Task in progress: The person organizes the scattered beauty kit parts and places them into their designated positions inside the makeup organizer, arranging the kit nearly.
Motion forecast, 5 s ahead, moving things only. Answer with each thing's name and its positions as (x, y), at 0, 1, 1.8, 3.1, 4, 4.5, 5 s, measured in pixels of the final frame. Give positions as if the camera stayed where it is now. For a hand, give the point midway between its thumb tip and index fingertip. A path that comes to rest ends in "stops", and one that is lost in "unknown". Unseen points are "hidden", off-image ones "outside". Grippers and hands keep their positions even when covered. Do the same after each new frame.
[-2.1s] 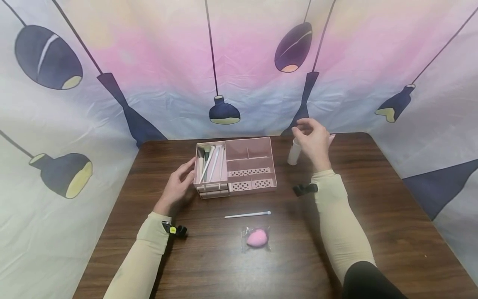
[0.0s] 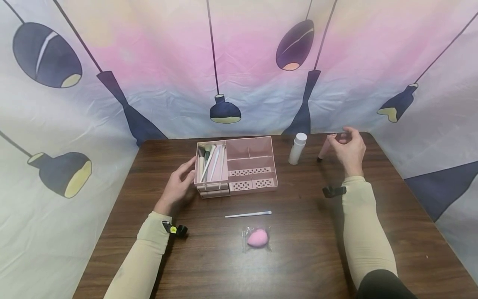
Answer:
pink cosmetic tube with dark cap: (326, 147) (326, 147) (326, 146) (329, 136) (323, 122) (303, 120) (280, 124)
right hand: (333, 131) (324, 144) (321, 146) (323, 136) (315, 123) (295, 123) (272, 125)

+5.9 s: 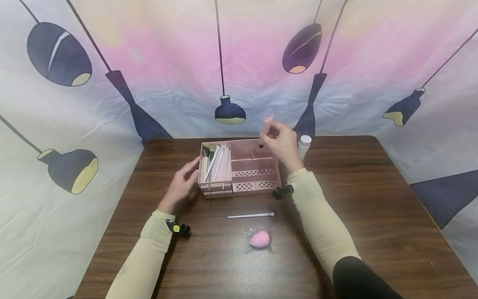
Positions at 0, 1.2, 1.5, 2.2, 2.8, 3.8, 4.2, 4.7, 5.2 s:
pink cosmetic tube with dark cap: (266, 130) (245, 136) (243, 138) (241, 146) (234, 147) stops
right hand: (257, 131) (239, 135) (237, 138) (235, 145) (234, 147) (246, 140) (253, 137) (264, 132) (273, 129)

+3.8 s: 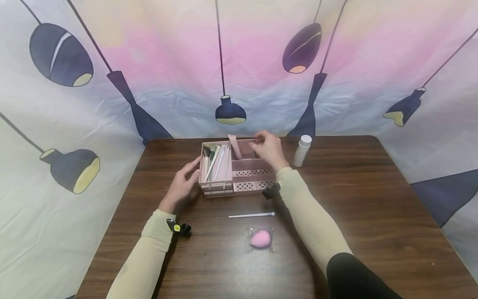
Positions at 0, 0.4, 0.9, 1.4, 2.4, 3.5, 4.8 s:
white capped bottle: (302, 151) (302, 151) (302, 151) (302, 151) (302, 151) (301, 151) (293, 142)
right hand: (246, 140) (253, 137) (265, 132) (273, 129) (290, 125) (300, 136) (291, 128)

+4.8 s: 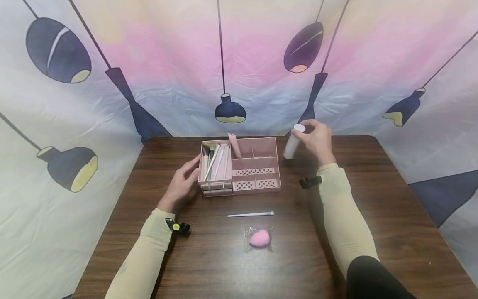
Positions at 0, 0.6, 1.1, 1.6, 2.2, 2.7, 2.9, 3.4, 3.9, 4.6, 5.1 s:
white capped bottle: (294, 142) (284, 135) (284, 129) (275, 128) (266, 135) (263, 143) (264, 144) (264, 146) stops
right hand: (292, 127) (280, 120) (278, 114) (269, 113) (261, 120) (257, 130) (257, 132) (257, 135) (257, 138) (258, 140) (262, 140)

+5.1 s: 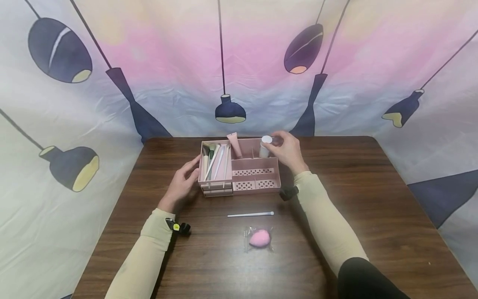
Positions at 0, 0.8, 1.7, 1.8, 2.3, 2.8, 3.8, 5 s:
thin white makeup brush: (251, 214) (251, 214) (251, 214) (251, 214) (251, 214) (251, 214) (252, 214) (258, 184)
right hand: (262, 140) (265, 150) (260, 176) (259, 180) (255, 196) (256, 206) (258, 213) (268, 185)

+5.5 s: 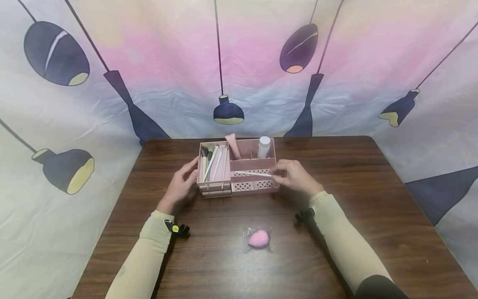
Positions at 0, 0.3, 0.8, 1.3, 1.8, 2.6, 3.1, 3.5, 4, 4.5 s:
thin white makeup brush: (258, 174) (256, 169) (255, 163) (253, 163) (253, 163) (251, 173) stops
right hand: (265, 177) (264, 172) (262, 167) (259, 165) (258, 164) (258, 166) (257, 170) (255, 176) (253, 186) (250, 191)

